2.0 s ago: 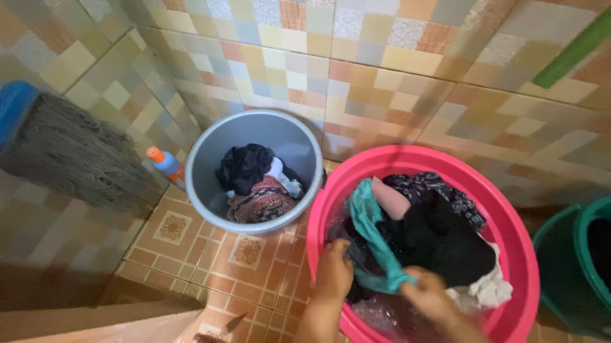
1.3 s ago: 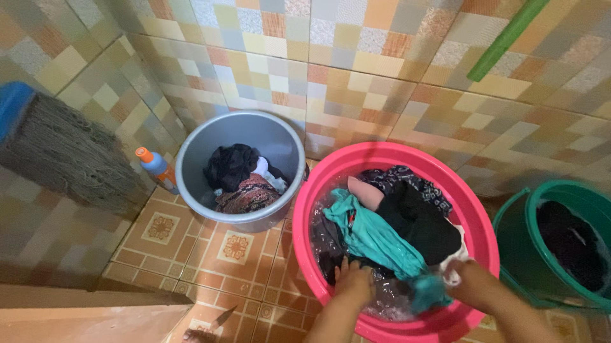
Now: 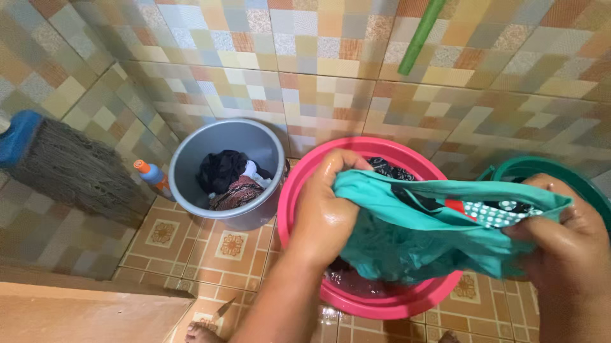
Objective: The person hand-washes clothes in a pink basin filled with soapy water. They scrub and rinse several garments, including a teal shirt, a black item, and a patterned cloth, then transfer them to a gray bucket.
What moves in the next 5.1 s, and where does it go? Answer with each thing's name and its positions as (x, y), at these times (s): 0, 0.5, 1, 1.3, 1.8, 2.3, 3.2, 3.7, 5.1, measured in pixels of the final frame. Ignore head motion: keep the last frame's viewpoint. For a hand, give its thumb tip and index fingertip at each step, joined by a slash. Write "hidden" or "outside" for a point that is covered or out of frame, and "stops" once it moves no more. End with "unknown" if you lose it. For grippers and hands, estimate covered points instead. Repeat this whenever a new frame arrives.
teal shirt: (434, 227) (365, 265) (354, 272) (347, 265) (367, 255) (416, 188) (323, 255) (363, 239) (333, 247)
left hand: (365, 192)/(369, 172) (337, 268)/(336, 262) (336, 281)/(332, 279) (342, 279)/(336, 276) (335, 231)/(327, 222) (312, 128)/(339, 106) (336, 279)/(336, 276) (319, 194)/(320, 200) (336, 264)/(333, 265)
right hand: (517, 227)/(519, 214) (387, 289)/(388, 270) (363, 304)/(367, 293) (353, 286)/(362, 281) (406, 243)/(410, 245) (552, 97)/(582, 93) (362, 308)/(361, 286) (413, 239)/(403, 232) (352, 270)/(347, 264)

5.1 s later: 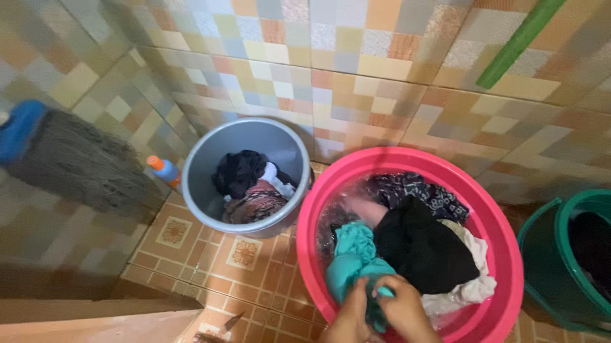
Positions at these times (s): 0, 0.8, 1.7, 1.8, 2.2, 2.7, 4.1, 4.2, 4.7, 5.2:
teal shirt: (358, 267) (370, 273) (373, 292) (391, 292) (382, 263) (362, 263) (409, 282) (419, 264) (361, 261) (369, 273)
left hand: (360, 285)/(355, 284) (402, 302)/(392, 288) (371, 267)/(380, 256) (383, 270)/(391, 253) (345, 238)/(334, 221) (368, 268)/(378, 267) (377, 238)/(396, 238) (355, 225)/(379, 225) (340, 265)/(341, 266) (351, 268)/(354, 267)
right hand: (381, 298)/(374, 290) (401, 260)/(380, 276) (389, 262)/(390, 261) (403, 244)/(400, 245) (420, 218)/(422, 216) (378, 260)/(394, 251) (409, 233)/(423, 234) (429, 227)/(441, 223) (387, 329)/(368, 297) (394, 313)/(389, 291)

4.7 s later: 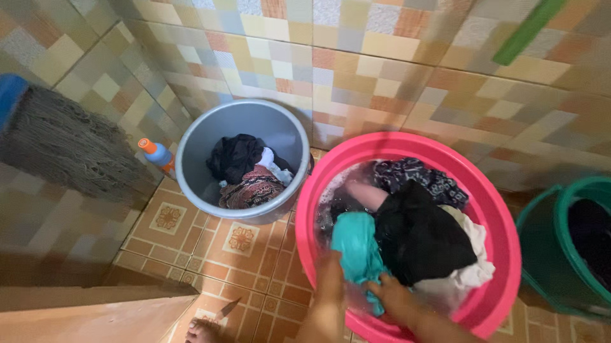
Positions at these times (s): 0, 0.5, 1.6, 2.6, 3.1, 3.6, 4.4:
teal shirt: (357, 251) (366, 263) (365, 263) (422, 277) (397, 250) (387, 249) (411, 278)
left hand: (336, 254)/(336, 256) (348, 258)/(350, 257) (355, 274)/(376, 293) (421, 260)/(406, 248) (358, 228)/(378, 230) (377, 248)/(388, 245) (411, 277)/(406, 258)
right hand: (382, 317)/(363, 286) (391, 303)/(386, 281) (377, 285)/(375, 269) (414, 230)/(417, 220) (400, 288)/(399, 254) (423, 254)/(416, 258) (432, 225)/(416, 222)

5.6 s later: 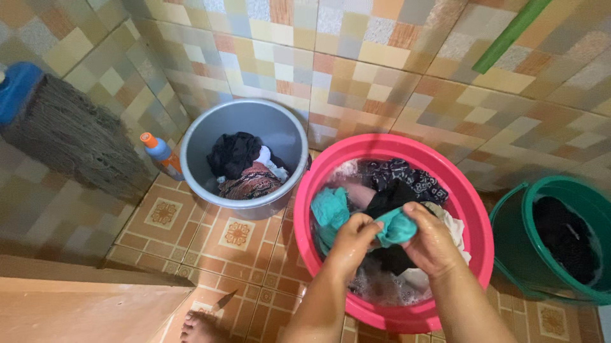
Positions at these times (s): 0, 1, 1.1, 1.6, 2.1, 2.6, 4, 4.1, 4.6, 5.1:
teal shirt: (358, 221) (338, 239) (338, 235) (333, 222) (336, 229) (348, 234) (345, 225) (346, 224) (358, 222) (347, 234)
left hand: (381, 222)/(378, 226) (353, 263)/(353, 263) (349, 259)/(352, 260) (350, 248)/(358, 247) (353, 243)/(363, 247) (353, 238)/(359, 242) (351, 244)/(361, 246) (351, 244)/(361, 246) (369, 236)/(365, 231) (351, 236)/(357, 233)
right hand: (409, 207)/(404, 213) (364, 292)/(361, 286) (359, 277)/(355, 269) (343, 260)/(348, 267) (366, 226)/(367, 240) (387, 223)/(378, 236) (362, 232)/(362, 239) (364, 235)/(367, 237) (379, 237)/(380, 212) (365, 220)/(370, 221)

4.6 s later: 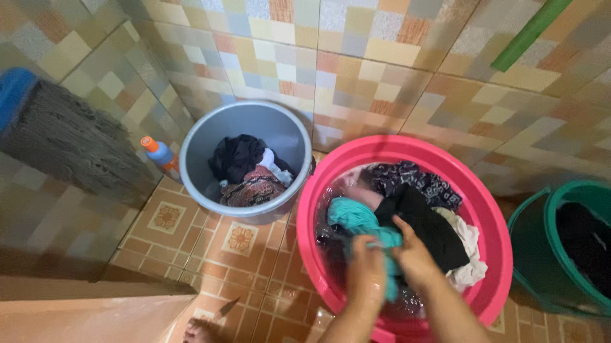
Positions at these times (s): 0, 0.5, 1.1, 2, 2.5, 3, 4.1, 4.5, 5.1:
teal shirt: (365, 231) (353, 244) (400, 267) (389, 256) (409, 256) (381, 266) (366, 239) (370, 237) (349, 237)
left hand: (376, 246)/(372, 240) (357, 245)/(364, 242) (424, 261)/(419, 280) (369, 225)/(368, 218) (390, 276)/(382, 253) (396, 278)/(400, 265) (374, 258)/(350, 229) (381, 218)/(394, 224) (366, 263)/(358, 257)
right hand: (387, 247)/(388, 220) (372, 230)/(377, 231) (403, 239)/(394, 228) (414, 269)/(418, 265) (452, 240)/(457, 229) (406, 277)/(403, 258) (421, 235)/(412, 237) (423, 223)/(400, 237) (381, 298)/(375, 291)

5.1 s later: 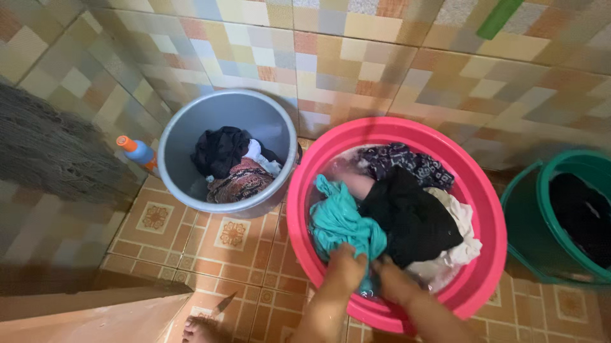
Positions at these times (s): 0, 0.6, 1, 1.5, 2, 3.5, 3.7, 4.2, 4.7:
teal shirt: (344, 227) (337, 219) (333, 221) (342, 231) (336, 235) (378, 256) (386, 265) (365, 261) (358, 271)
left hand: (362, 252)/(353, 247) (346, 229)/(353, 231) (347, 234)/(361, 238) (389, 253)/(390, 258) (348, 248)/(355, 251) (367, 238)/(362, 227) (357, 253)/(362, 218) (343, 257)/(342, 252) (341, 269)/(337, 258)
right hand: (379, 286)/(373, 279) (323, 276)/(327, 269) (353, 241)/(360, 246) (376, 234)/(370, 228) (365, 226)/(369, 228) (384, 238)/(384, 234) (387, 253)/(386, 236) (387, 297)/(384, 266) (372, 286)/(372, 271)

